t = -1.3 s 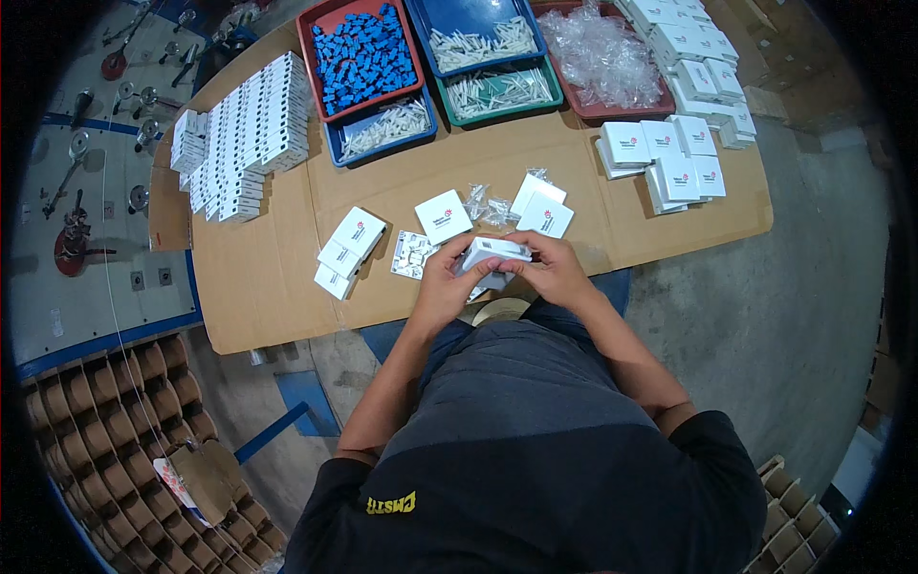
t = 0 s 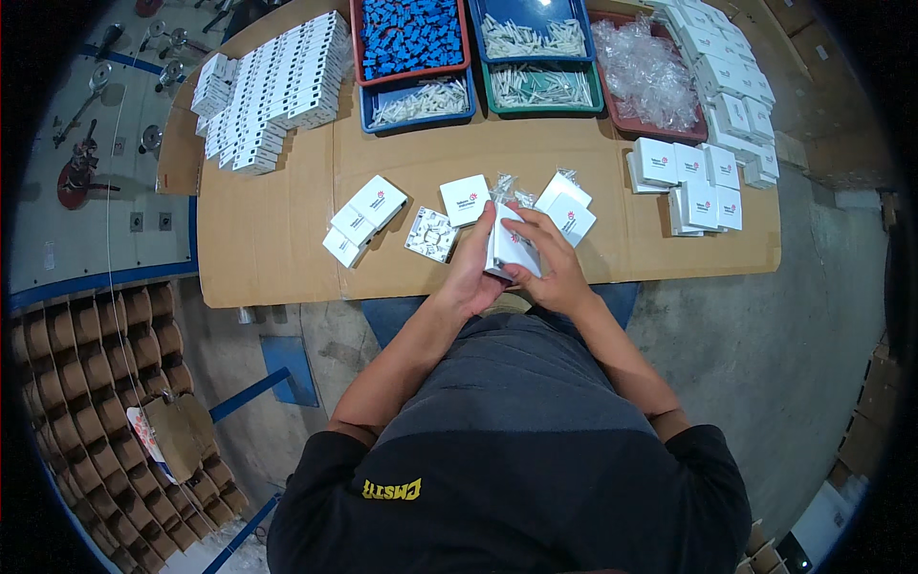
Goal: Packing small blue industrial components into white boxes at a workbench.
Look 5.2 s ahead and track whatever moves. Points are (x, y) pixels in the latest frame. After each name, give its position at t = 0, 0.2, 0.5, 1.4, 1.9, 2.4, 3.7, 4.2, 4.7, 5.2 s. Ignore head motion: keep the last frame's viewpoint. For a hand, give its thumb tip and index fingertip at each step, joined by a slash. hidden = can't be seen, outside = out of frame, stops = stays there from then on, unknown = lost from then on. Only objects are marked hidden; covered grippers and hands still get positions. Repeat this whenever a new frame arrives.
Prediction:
white square lid with logo: (516, 241) (534, 226) (499, 239) (498, 234) (532, 240) (526, 257) (721, 167) stops
white square plastic box base: (495, 244) (487, 239) (477, 239) (506, 237) (524, 236) (511, 242) hidden hidden hidden hidden
white square lid with logo: (571, 220) (571, 220) (571, 220) (571, 220) (571, 220) (571, 220) (571, 220) (567, 216) (602, 181) (503, 256)
left hand: (482, 205)/(520, 206) (459, 203)/(500, 207) (464, 201)/(502, 206) (474, 212)/(504, 212) (529, 258)/(525, 219) (518, 248)/(517, 237) (479, 246)/(480, 233) (475, 218)/(458, 172) (466, 222)/(452, 175) (456, 269)/(454, 270)
right hand: (507, 267)/(511, 219) (518, 256)/(525, 203) (495, 271)/(492, 220) (495, 270)/(492, 217) (584, 178)/(545, 212) (536, 271)/(527, 210) (687, 167)/(693, 162) (564, 240)/(576, 198) (596, 197)/(609, 172) (516, 276)/(499, 232)

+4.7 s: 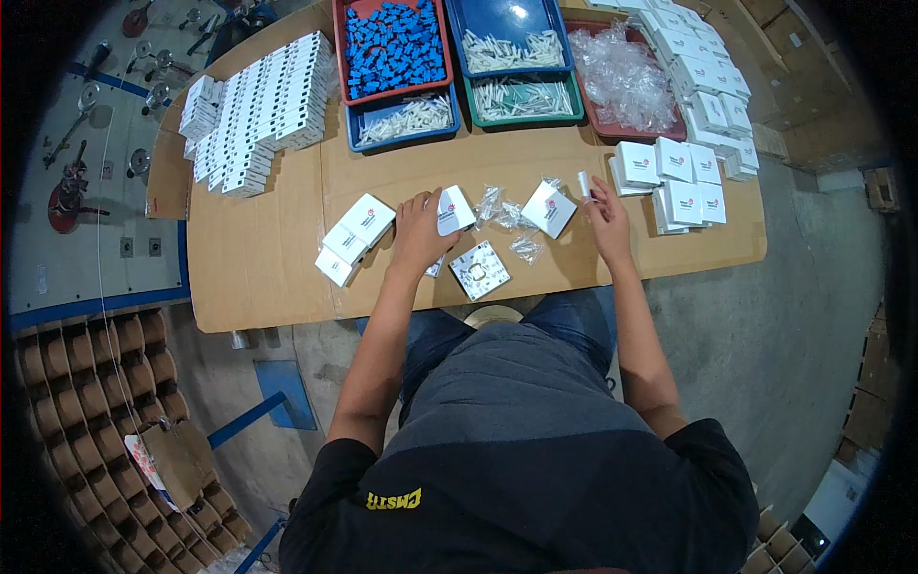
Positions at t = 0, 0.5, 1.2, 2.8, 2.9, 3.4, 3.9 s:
white square lid with logo: (585, 185) (495, 265) (475, 271) (472, 275) (474, 270) (476, 252) (486, 266)
white square plastic box base: (479, 270) (479, 270) hidden (468, 275) (468, 269) (476, 244) (486, 251)
left hand: (455, 235)/(438, 190) (447, 282)/(446, 284) (447, 281)/(454, 287) (490, 285)/(492, 266) (484, 277)/(487, 260) (462, 255)/(448, 221) (476, 260)/(475, 240)
right hand: (581, 202)/(592, 177) (508, 284)/(489, 242) (491, 295)/(464, 263) (464, 225)/(472, 238) (470, 218)/(475, 222) (501, 257)/(495, 232) (505, 263)/(502, 239)

